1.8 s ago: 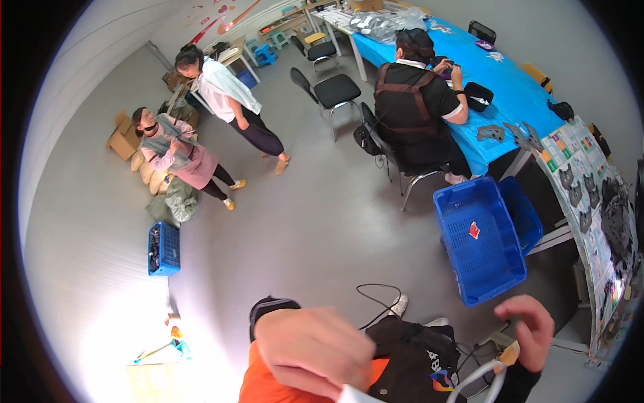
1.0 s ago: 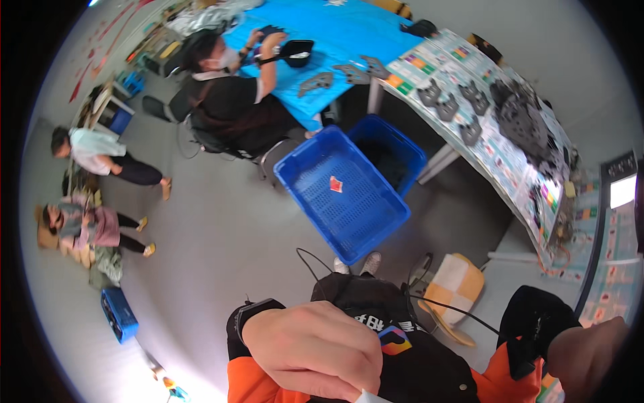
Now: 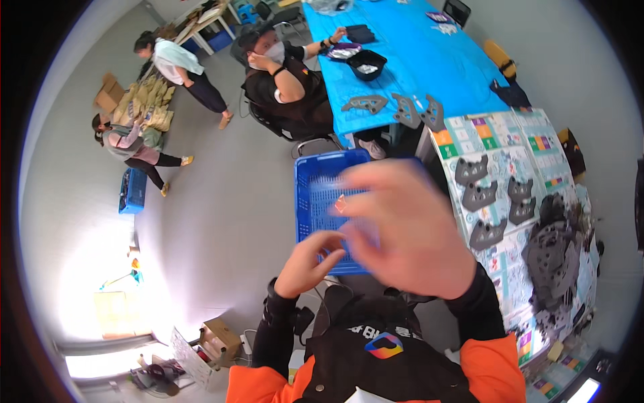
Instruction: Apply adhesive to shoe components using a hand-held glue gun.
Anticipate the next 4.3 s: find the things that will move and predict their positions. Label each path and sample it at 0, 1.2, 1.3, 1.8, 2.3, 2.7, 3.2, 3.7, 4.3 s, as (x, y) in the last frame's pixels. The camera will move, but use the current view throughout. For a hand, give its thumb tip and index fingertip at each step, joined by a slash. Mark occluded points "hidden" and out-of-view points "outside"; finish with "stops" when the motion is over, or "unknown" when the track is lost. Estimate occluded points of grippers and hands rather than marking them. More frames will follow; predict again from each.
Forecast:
left hand: (329, 251)/(329, 244) (371, 290)/(369, 290) (369, 301)/(363, 301) (366, 321)/(360, 321) (378, 317)/(373, 316) (372, 331)/(372, 332) (385, 286)/(384, 269) (392, 248)/(383, 230) (390, 275)/(372, 266)
right hand: (382, 233)/(366, 224) (430, 293)/(423, 286) (419, 298)/(413, 295) (432, 323)/(435, 321) (437, 318)/(440, 317) (440, 337)/(434, 339) (438, 320)/(437, 321) (443, 295)/(444, 294) (442, 295)/(444, 292)

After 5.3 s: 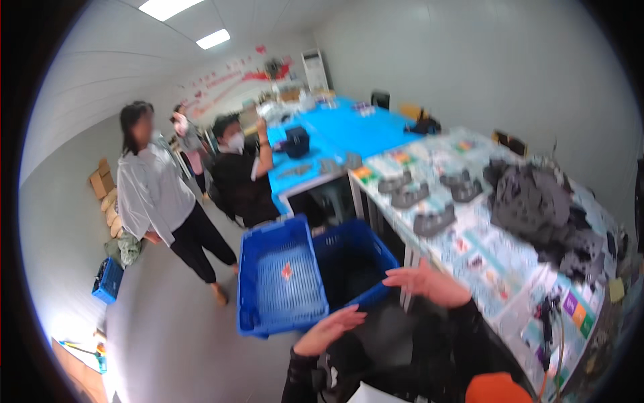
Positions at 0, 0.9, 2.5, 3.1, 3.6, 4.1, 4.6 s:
left hand: (341, 309)/(362, 308) (334, 393)/(334, 392) outside (304, 384)/(310, 385) (343, 332)/(342, 304) (351, 344)/(352, 329) (367, 342)/(370, 329)
right hand: (440, 250)/(395, 278) (420, 333)/(416, 328) outside (454, 365)/(446, 355) (373, 330)/(333, 322) (441, 307)/(456, 269) (464, 313)/(459, 243)

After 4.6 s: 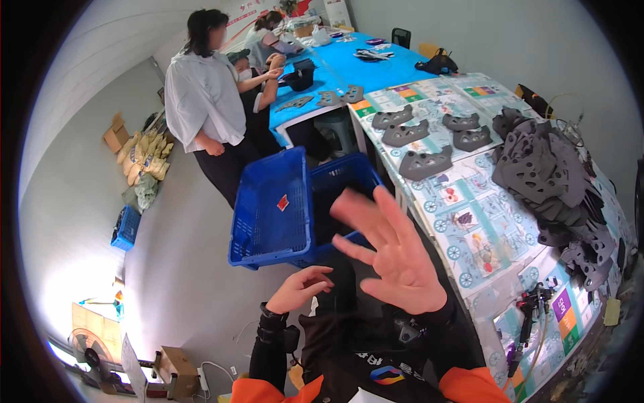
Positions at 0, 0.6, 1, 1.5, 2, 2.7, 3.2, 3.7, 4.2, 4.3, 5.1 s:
left hand: (323, 284)/(330, 270) (338, 260)/(345, 253) (343, 265)/(348, 256) (340, 243)/(337, 212) (338, 249)/(341, 224) (315, 252)/(309, 226) (318, 258)/(306, 223) (146, 188)/(134, 189) (256, 224)/(250, 194) (169, 203)/(155, 196) (349, 273)/(366, 216)
right hand: (383, 282)/(384, 188) (491, 304)/(428, 303) (418, 252)/(415, 239) (401, 249)/(394, 231) unknown

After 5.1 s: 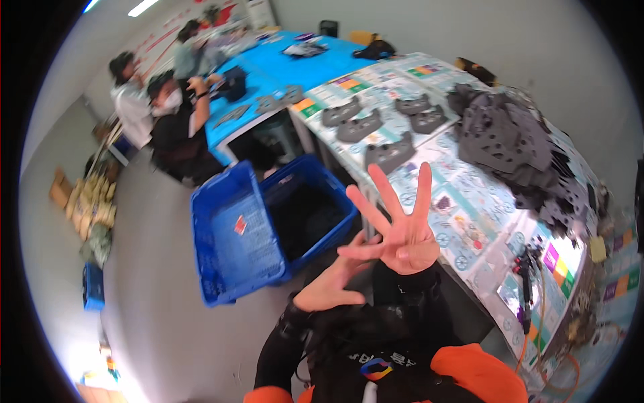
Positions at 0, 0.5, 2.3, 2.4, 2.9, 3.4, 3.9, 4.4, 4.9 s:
left hand: (361, 299)/(356, 230) (321, 261)/(319, 253) (345, 283)/(318, 261) (345, 283)/(318, 261) unknown
right hand: (394, 254)/(419, 165) (421, 219)/(414, 197) (426, 220)/(425, 211) (426, 220)/(425, 211) (427, 219)/(426, 211) (427, 220)/(427, 211) (378, 321)/(326, 275) (466, 237)/(360, 278) outside

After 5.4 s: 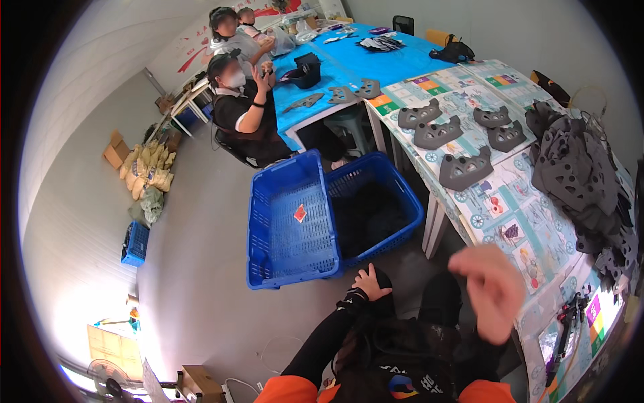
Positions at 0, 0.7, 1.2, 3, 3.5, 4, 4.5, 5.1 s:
right hand: (472, 275)/(461, 271) (501, 247)/(498, 237) stops

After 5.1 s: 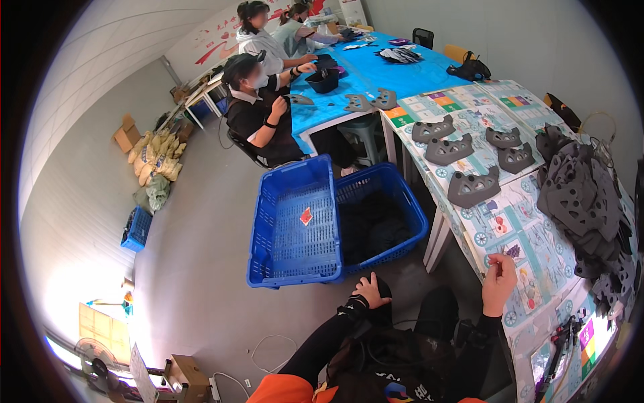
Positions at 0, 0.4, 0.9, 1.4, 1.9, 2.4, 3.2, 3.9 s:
right hand: (497, 266)/(494, 259) (497, 265)/(494, 258) (500, 269)/(498, 260) (519, 292)/(504, 297) (519, 285)/(509, 286) (521, 286)/(512, 289) (515, 286)/(505, 289) (513, 287)/(503, 290)

